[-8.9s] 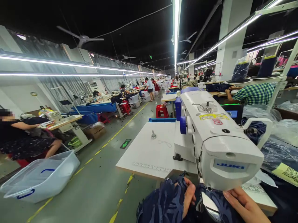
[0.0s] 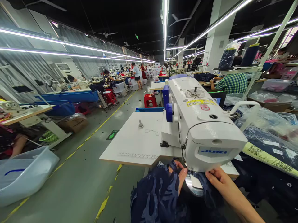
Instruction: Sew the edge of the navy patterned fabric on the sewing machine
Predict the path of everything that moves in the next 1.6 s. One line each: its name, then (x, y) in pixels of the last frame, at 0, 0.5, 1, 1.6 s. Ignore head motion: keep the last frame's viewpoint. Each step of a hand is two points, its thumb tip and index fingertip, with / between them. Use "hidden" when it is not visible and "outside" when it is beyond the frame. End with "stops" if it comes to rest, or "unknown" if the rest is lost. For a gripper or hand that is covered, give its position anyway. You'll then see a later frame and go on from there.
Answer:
navy patterned fabric: (172, 195) (169, 198) (167, 199) (159, 206)
right hand: (205, 171)/(201, 169) (203, 170)/(198, 166) (209, 177)/(209, 178) (238, 221)/(237, 221)

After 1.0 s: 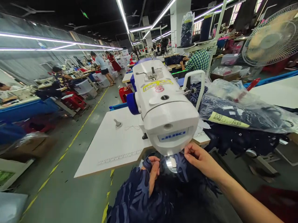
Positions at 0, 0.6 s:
navy patterned fabric: (151, 192) (148, 198)
left hand: (156, 160)/(157, 162) (151, 162)/(159, 172)
right hand: (185, 155)/(185, 156) (212, 176)/(212, 176)

